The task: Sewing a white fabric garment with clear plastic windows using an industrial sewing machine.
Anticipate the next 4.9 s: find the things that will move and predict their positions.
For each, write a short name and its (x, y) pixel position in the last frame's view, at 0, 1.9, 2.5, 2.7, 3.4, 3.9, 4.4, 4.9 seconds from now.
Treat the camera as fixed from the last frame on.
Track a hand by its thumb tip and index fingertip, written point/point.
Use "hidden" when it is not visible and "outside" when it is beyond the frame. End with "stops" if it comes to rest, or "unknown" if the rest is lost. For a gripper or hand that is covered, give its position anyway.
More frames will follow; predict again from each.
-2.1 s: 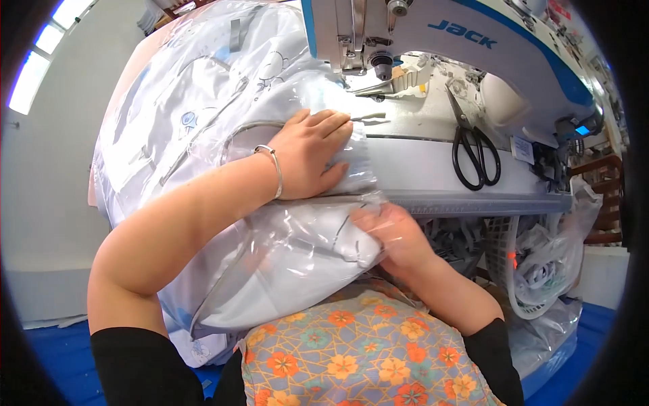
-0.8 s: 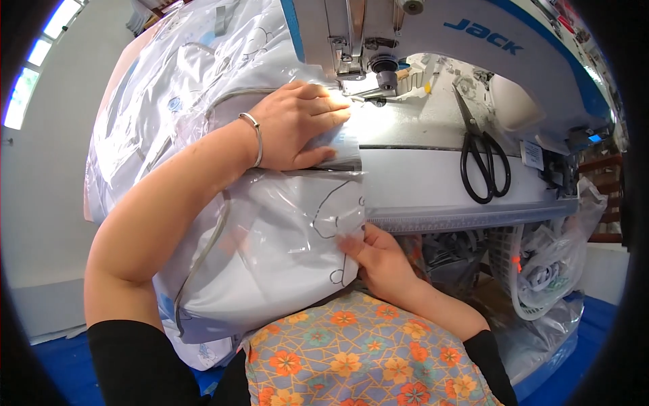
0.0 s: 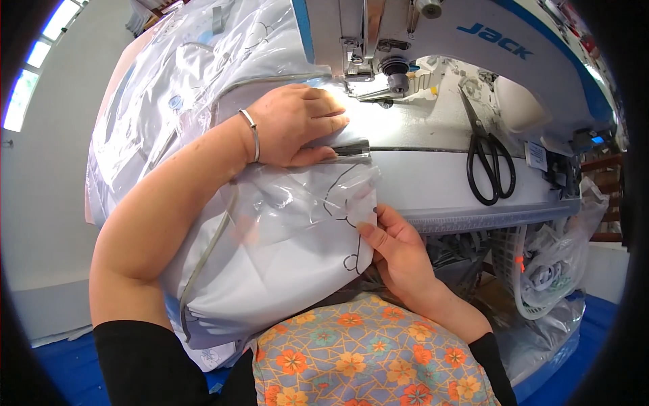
white printed fabric cover with clear plastic panels: (233, 173) (159, 195) (172, 302) (178, 254) (194, 218) (248, 162) (285, 224) (285, 224)
white fabric strap: hidden hidden hidden hidden hidden hidden (550, 278) (593, 250)
left hand: (328, 153)/(345, 120) (283, 154)/(305, 146) (369, 165)/(344, 130) (298, 181)/(301, 149) (332, 151)/(344, 119) (325, 142)/(346, 122) (242, 109)/(253, 75) (347, 192)/(360, 117)
right hand: (363, 225)/(352, 213) (213, 176)/(215, 152) (297, 243)/(281, 234) (374, 236)/(355, 227) (374, 299)/(362, 289) (366, 278)/(359, 266) (536, 282)/(537, 279) (586, 262)/(581, 260)

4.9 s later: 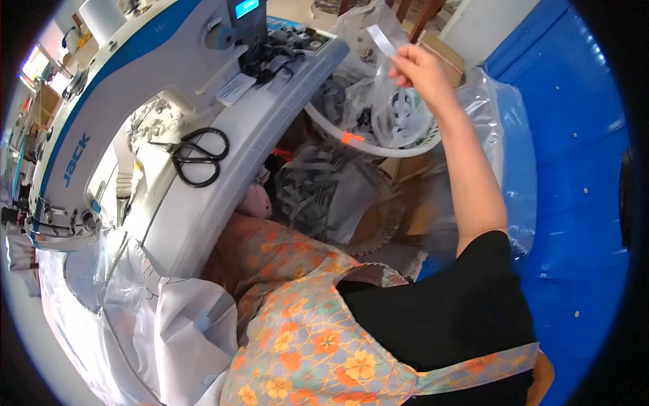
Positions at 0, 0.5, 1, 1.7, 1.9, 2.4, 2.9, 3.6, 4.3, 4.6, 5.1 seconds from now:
white printed fabric cover with clear plastic panels: (132, 320) (132, 320) (132, 320) (132, 320) (132, 320) (125, 347) (121, 342) (122, 341) (119, 342) (124, 344) (117, 339)
white fabric strap: (385, 46) (343, 172) (217, 207) (157, 337) (173, 338) (142, 227) (140, 233) hidden hidden hidden hidden
left hand: (117, 288)/(93, 258) (208, 284)/(179, 247) (181, 267)/(186, 271) (84, 332)/(82, 324) (137, 344)/(138, 333) (129, 243)/(131, 247) (126, 251)/(128, 251) (142, 267)/(137, 261) (136, 252)/(133, 246) (128, 245)/(132, 249) (124, 241)/(126, 241)
right hand: (392, 61)/(389, 66) (223, 268)/(224, 257) (215, 171)/(239, 178) (138, 268)/(126, 266) (145, 253)/(138, 248) (198, 297)/(180, 285) (162, 248)/(153, 247) (160, 250)/(140, 243) (123, 246)/(111, 255) (164, 270)/(153, 272) (160, 272)/(146, 276)

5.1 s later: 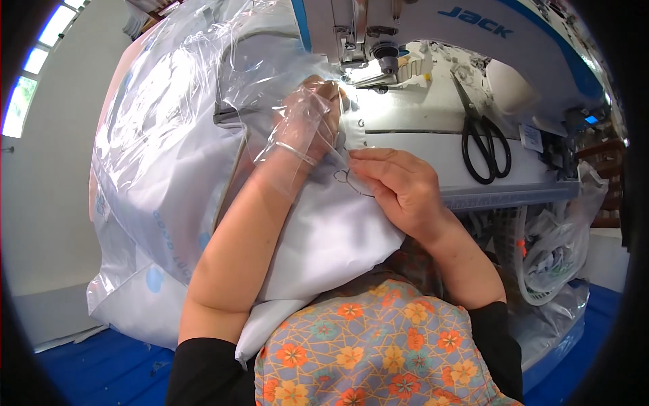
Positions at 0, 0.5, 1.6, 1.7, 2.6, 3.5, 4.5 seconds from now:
white printed fabric cover with clear plastic panels: (223, 167) (222, 174) (262, 170) (245, 163) (215, 179) (202, 171) (207, 172)
white fabric strap: hidden hidden (288, 74) (216, 52) (200, 81) stops
left hand: (339, 98)/(336, 98) (338, 98)/(336, 94) (275, 68)/(279, 57) (186, 64)/(185, 43) (340, 124)/(347, 103) (331, 119)/(344, 100) (335, 117)/(339, 104)
right hand: (367, 175)/(355, 165) (369, 155)/(359, 138) (347, 146)/(347, 126) (346, 146)/(346, 126) (366, 164)/(358, 152) (364, 138)/(364, 111) (370, 90)/(359, 82)

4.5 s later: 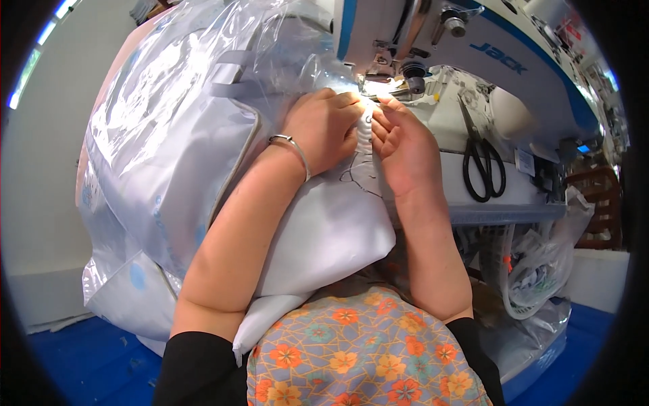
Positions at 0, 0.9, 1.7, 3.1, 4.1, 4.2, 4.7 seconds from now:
white printed fabric cover with clear plastic panels: (223, 167) (221, 167) (217, 161) (236, 182) (198, 172) (198, 170) (197, 142)
left hand: (349, 128)/(354, 115) (347, 126)/(351, 118) (344, 126)/(348, 117) (327, 73)/(330, 65) (345, 53)/(366, 45) (345, 52)/(366, 44) (333, 66)/(336, 65)
right hand: (388, 106)/(376, 97) (410, 110)/(404, 96) (402, 126)/(399, 101) (379, 159)/(366, 140) (382, 149)/(380, 139) (382, 148)/(380, 138) (377, 148)/(371, 135)

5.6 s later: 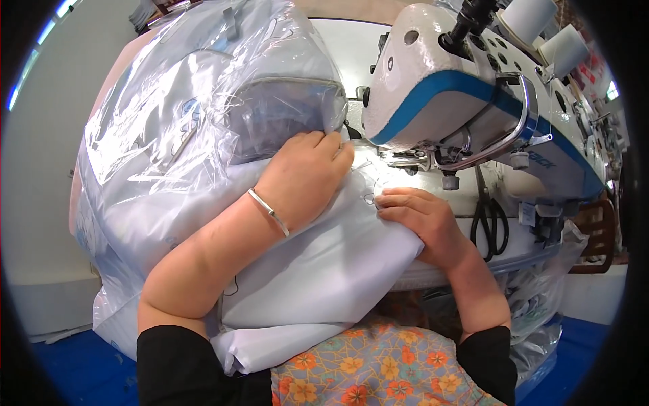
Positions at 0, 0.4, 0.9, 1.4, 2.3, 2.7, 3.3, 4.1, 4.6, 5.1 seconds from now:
white printed fabric cover with clear plastic panels: (228, 183) (228, 180) (226, 186) (234, 218) (237, 202) (249, 226) (254, 232) (287, 273) (302, 253) (299, 252)
left hand: (333, 172)/(340, 155) (323, 170)/(344, 148) (328, 166)/(341, 149) (374, 187)/(372, 179) (367, 202)/(369, 191) (226, 225)/(217, 197) (211, 112)/(218, 109) (344, 267)/(353, 227) (350, 170)/(364, 156) (320, 157)/(330, 150)
right hand: (393, 230)/(387, 214) (393, 231)/(387, 214) (395, 231)/(387, 214) (407, 215)/(389, 198) (379, 211)/(362, 198) (389, 185)/(372, 177) (374, 288)/(355, 281) (406, 212)/(394, 189) (400, 216)/(383, 196) (403, 217)/(385, 196)

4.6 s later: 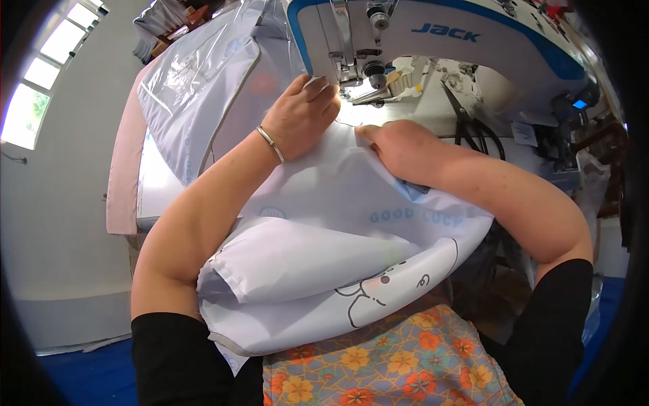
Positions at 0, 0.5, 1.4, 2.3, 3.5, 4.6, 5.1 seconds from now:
white printed fabric cover with clear plastic panels: (294, 193) (290, 190) (296, 183) (292, 201) (308, 213) stops
left hand: (323, 115)/(334, 102) (297, 109)/(304, 103) (334, 122)/(334, 117) (313, 107)/(315, 101) (335, 138)/(336, 135) (344, 142)/(346, 135) (348, 142)/(345, 144)
right hand: (376, 145)/(360, 134) (379, 145)/(362, 133) (374, 141)/(358, 127) (358, 145)/(346, 126) (359, 144)/(356, 138) (354, 162)/(360, 161) (361, 163)/(362, 155)

